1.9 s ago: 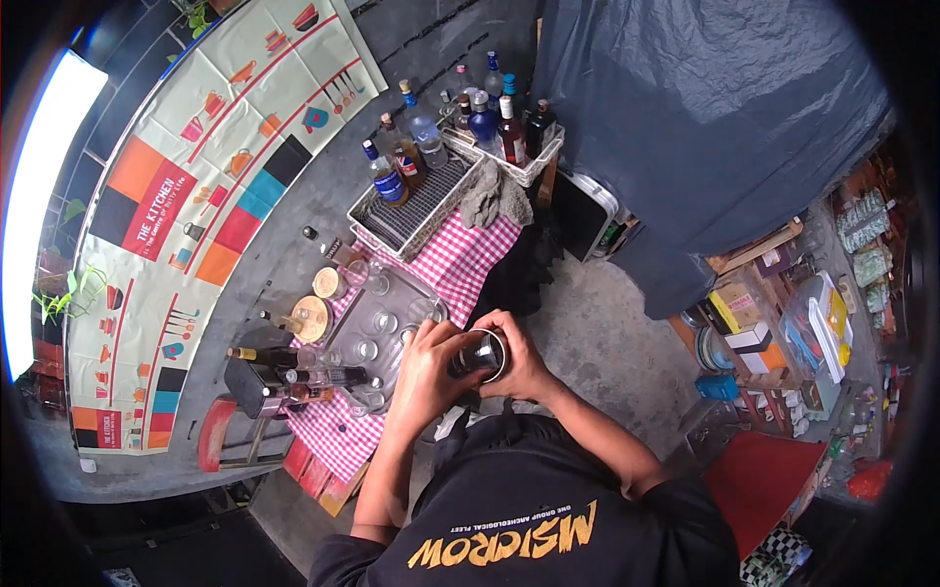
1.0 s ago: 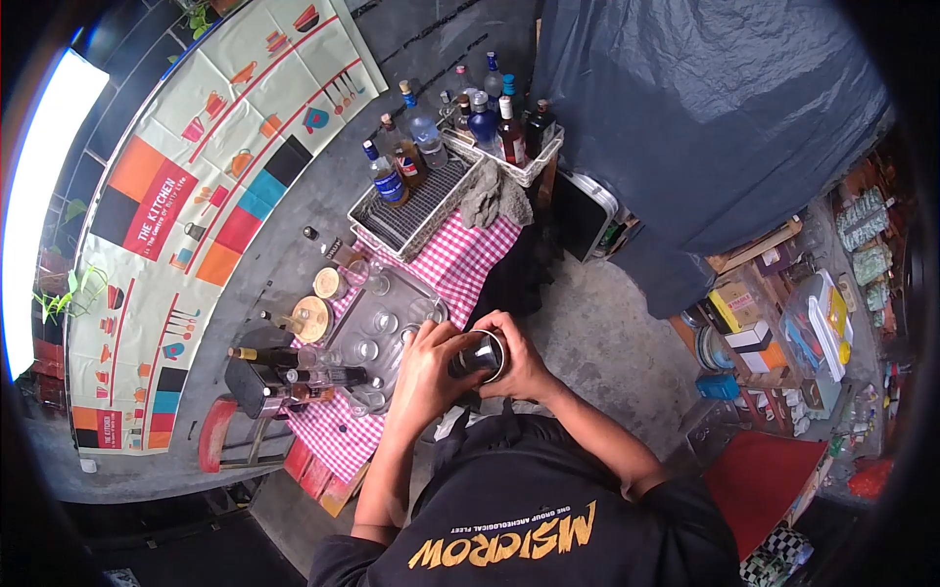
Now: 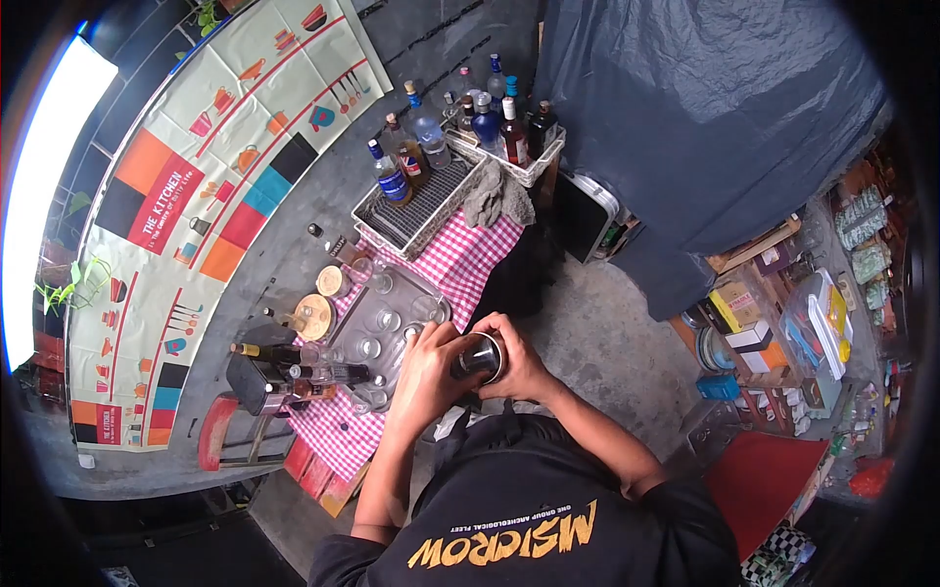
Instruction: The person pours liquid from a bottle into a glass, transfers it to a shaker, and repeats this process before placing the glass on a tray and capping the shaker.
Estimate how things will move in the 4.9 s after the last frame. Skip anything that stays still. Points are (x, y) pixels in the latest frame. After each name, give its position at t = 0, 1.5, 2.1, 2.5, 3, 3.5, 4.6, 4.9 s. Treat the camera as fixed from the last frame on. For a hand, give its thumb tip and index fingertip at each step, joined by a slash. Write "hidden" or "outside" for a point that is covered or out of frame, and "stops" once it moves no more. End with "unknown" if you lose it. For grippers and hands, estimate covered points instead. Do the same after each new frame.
metal cocktail shaker cup: (485, 357) (480, 353) (412, 363) (377, 371) (385, 370) stops
small clear measuring glass: (467, 360) (434, 361) (345, 364) (295, 371) (264, 380) (263, 388) (259, 399) (264, 398)
dark Vibe liquor bottle: (341, 374) (341, 374) (341, 374) (341, 374) (341, 374) (341, 374) (364, 373) (357, 356)
left hand: (477, 378)/(476, 342) (443, 385)/(439, 343) (354, 379)/(342, 347) (303, 383)/(288, 359) (272, 393)/(260, 371) (270, 400)/(256, 377) (267, 411)/(252, 389) (272, 410)/(258, 389)
right hand: (474, 389)/(476, 331) (468, 382)/(478, 325) (398, 389)/(406, 341) (372, 389)/(372, 354) (387, 385)/(381, 355) (350, 387)/(342, 348) (332, 390)/(323, 366) (308, 379)/(309, 357)

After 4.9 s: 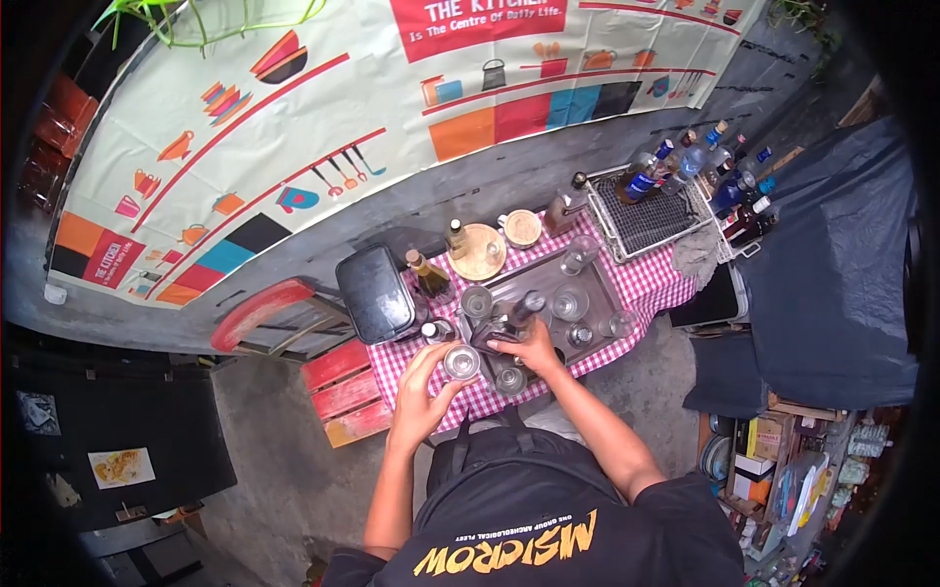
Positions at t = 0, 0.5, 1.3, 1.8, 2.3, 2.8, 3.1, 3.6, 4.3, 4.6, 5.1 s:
small clear measuring glass: (460, 362) (533, 362) (699, 402) (738, 409) (748, 403) (749, 411) stops
dark Vibe liquor bottle: (514, 324) (608, 318) (708, 410) (745, 422) (756, 414) (765, 417) stops
left hand: (465, 383)/(455, 346) (538, 382)/(535, 345) (692, 416)/(709, 385) (731, 424)/(750, 388) (742, 422)/(757, 384) (743, 430)/(757, 394) stops
right hand: (492, 344)/(500, 316) (622, 333)/(619, 302) (744, 433)/(729, 407) (769, 460)/(780, 426) (781, 452)/(794, 417) (789, 458)/(802, 422) stops

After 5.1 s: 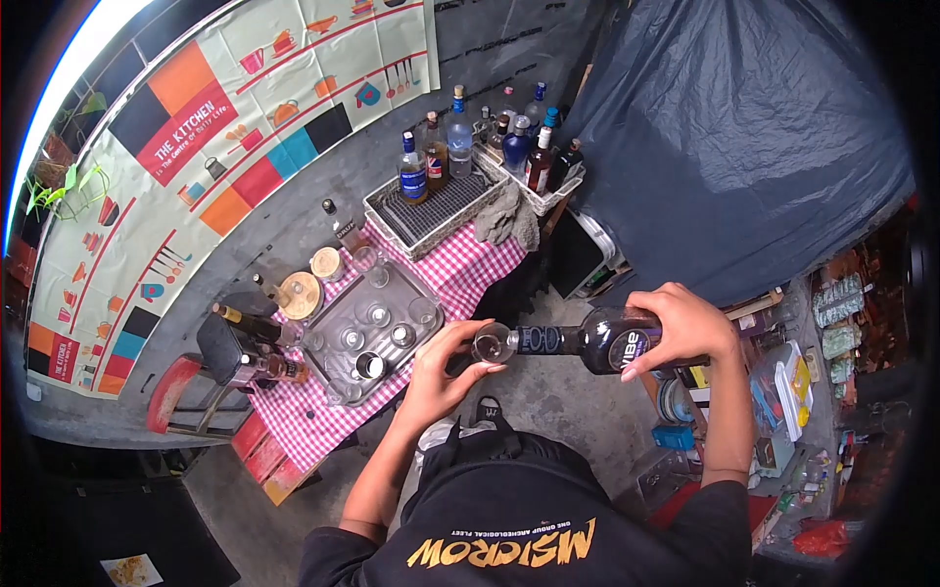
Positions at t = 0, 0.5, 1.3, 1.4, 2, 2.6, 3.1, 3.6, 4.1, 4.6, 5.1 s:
small clear measuring glass: (491, 345) (492, 343) (494, 343) (494, 343) (494, 344) (495, 343) (496, 340) (494, 338) (479, 344) (399, 353) (278, 362)
dark Vibe liquor bottle: (613, 340) (613, 341) (614, 340) (615, 340) (615, 341) (615, 341) (616, 338) (612, 339) (597, 352) (539, 341) (354, 327)
left hand: (496, 366)/(491, 322) (499, 367)/(491, 322) (499, 365)/(493, 320) (499, 365)/(494, 321) (500, 367)/(494, 321) (500, 366)/(494, 320) (501, 363)/(496, 319) (501, 363)/(493, 318) (493, 370)/(481, 321) (408, 374)/(397, 334) (289, 379)/(274, 348)
right hand: (626, 380)/(641, 324) (627, 380)/(642, 323) (629, 379)/(644, 323) (629, 379)/(644, 323) (628, 380)/(643, 323) (630, 381)/(645, 323) (630, 378)/(645, 321) (623, 378)/(640, 324) (607, 391)/(617, 339) (529, 371)/(532, 319) (349, 345)/(360, 306)

